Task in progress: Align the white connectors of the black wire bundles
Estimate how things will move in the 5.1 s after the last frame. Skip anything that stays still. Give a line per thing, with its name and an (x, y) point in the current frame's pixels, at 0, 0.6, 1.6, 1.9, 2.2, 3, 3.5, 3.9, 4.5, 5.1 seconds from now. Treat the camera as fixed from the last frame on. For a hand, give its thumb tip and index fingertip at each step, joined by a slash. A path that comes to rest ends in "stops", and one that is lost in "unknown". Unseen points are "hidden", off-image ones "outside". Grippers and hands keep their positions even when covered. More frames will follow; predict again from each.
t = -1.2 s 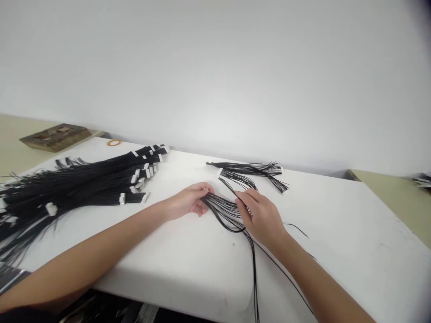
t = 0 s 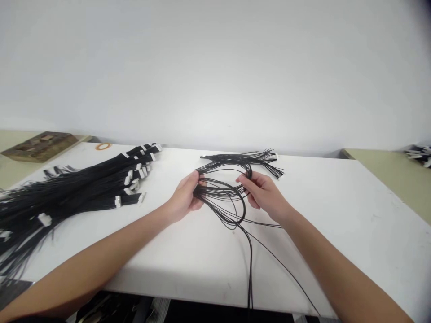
black wire harness with white connectors: (228, 192) (229, 191) (225, 189) (225, 187) (219, 183) (224, 192) (229, 212) (229, 220) (230, 223) (231, 223)
left hand: (201, 170)/(204, 182) (203, 174)/(206, 182) (196, 172)/(201, 178) (195, 171)/(200, 178) (191, 169)/(196, 176) (196, 172)/(204, 179) (207, 181)/(215, 194) (213, 185)/(217, 201) (216, 187)/(221, 202) (217, 187)/(217, 205)
right hand: (239, 176)/(238, 184) (246, 170)/(241, 176) (243, 199)/(241, 200) (281, 172)/(280, 175) (293, 192)/(292, 191) (275, 186)/(270, 188) (233, 197)/(225, 200) (229, 200)/(221, 203) (230, 199)/(224, 203) (231, 197)/(225, 203)

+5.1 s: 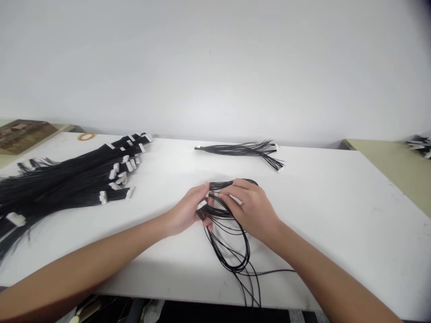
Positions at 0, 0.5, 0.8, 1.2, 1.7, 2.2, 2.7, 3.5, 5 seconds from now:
black wire harness with white connectors: (226, 222) (227, 222) (227, 223) (227, 223) (227, 223) (227, 222) (227, 223) (227, 224) (225, 199)
left hand: (211, 182)/(212, 201) (212, 183)/(212, 201) (213, 183)/(212, 201) (215, 184)/(211, 202) (215, 185)/(211, 204) (213, 185)/(211, 206) (213, 185)/(211, 207) (212, 185)/(213, 205) (197, 170)/(200, 188)
right hand: (226, 193)/(220, 199) (226, 194)/(222, 201) (227, 193)/(223, 201) (226, 195)/(222, 200) (224, 195)/(220, 201) (225, 194)/(220, 199) (226, 194)/(222, 202) (225, 194)/(224, 204) (230, 188)/(231, 178)

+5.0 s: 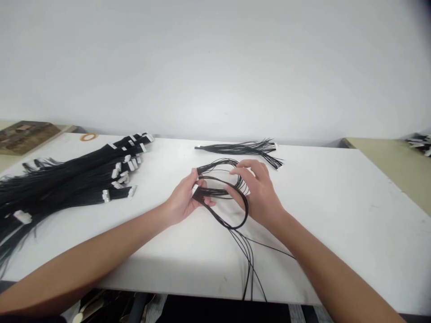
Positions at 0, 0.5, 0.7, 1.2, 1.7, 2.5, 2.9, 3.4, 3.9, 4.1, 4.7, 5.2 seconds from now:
black wire harness with white connectors: (225, 196) (220, 186) (220, 186) (221, 186) (222, 187) (223, 191) (226, 193) (229, 198) (230, 216) stops
left hand: (198, 168)/(201, 185) (192, 166)/(199, 181) (192, 165)/(199, 182) (191, 166)/(198, 182) (193, 169)/(199, 185) (194, 168)/(199, 183) (197, 168)/(202, 185) (202, 172)/(207, 193) (210, 179)/(214, 206) (211, 180)/(214, 207) stops
right hand: (230, 185)/(231, 175) (215, 211)/(224, 214) (216, 209)/(222, 212) (216, 206)/(215, 207) (219, 204)/(218, 209) (263, 158)/(260, 162) (292, 141)/(285, 142) (248, 167)/(248, 171) (225, 189)/(222, 196) (225, 189)/(223, 199) (229, 187)/(227, 193) (227, 188)/(225, 196)

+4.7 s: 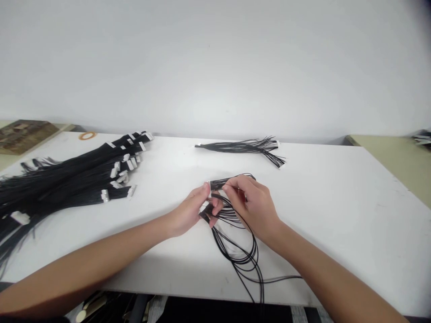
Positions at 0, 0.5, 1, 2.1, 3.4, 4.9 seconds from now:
black wire harness with white connectors: (232, 220) (232, 219) (229, 224) (230, 225) (231, 225) (222, 181)
left hand: (210, 181)/(215, 209) (210, 181)/(216, 211) (212, 183)/(217, 206) (211, 186)/(217, 207) (212, 186)/(214, 207) (184, 167)/(196, 182)
right hand: (229, 188)/(227, 193) (227, 189)/(226, 197) (227, 191)/(227, 199) (228, 191)/(228, 200) (225, 193)/(224, 203) (215, 205)/(213, 207)

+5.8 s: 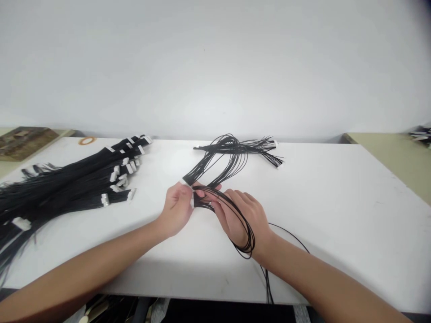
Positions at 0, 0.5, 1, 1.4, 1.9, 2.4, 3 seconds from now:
black wire harness with white connectors: (221, 188) (225, 189) (228, 190) (228, 197) (230, 201) (232, 204) (232, 205)
left hand: (188, 185)/(197, 198) (186, 170)/(198, 187) (190, 169)/(201, 187) (199, 176)/(208, 199) (202, 177)/(208, 202) (204, 182)/(209, 203) (205, 182)/(211, 203)
right hand: (218, 201)/(218, 206) (253, 170)/(256, 175) (309, 135)/(291, 140) (237, 185)/(233, 187) (236, 189)/(234, 194) (239, 188)/(237, 195) (237, 189)/(233, 194)

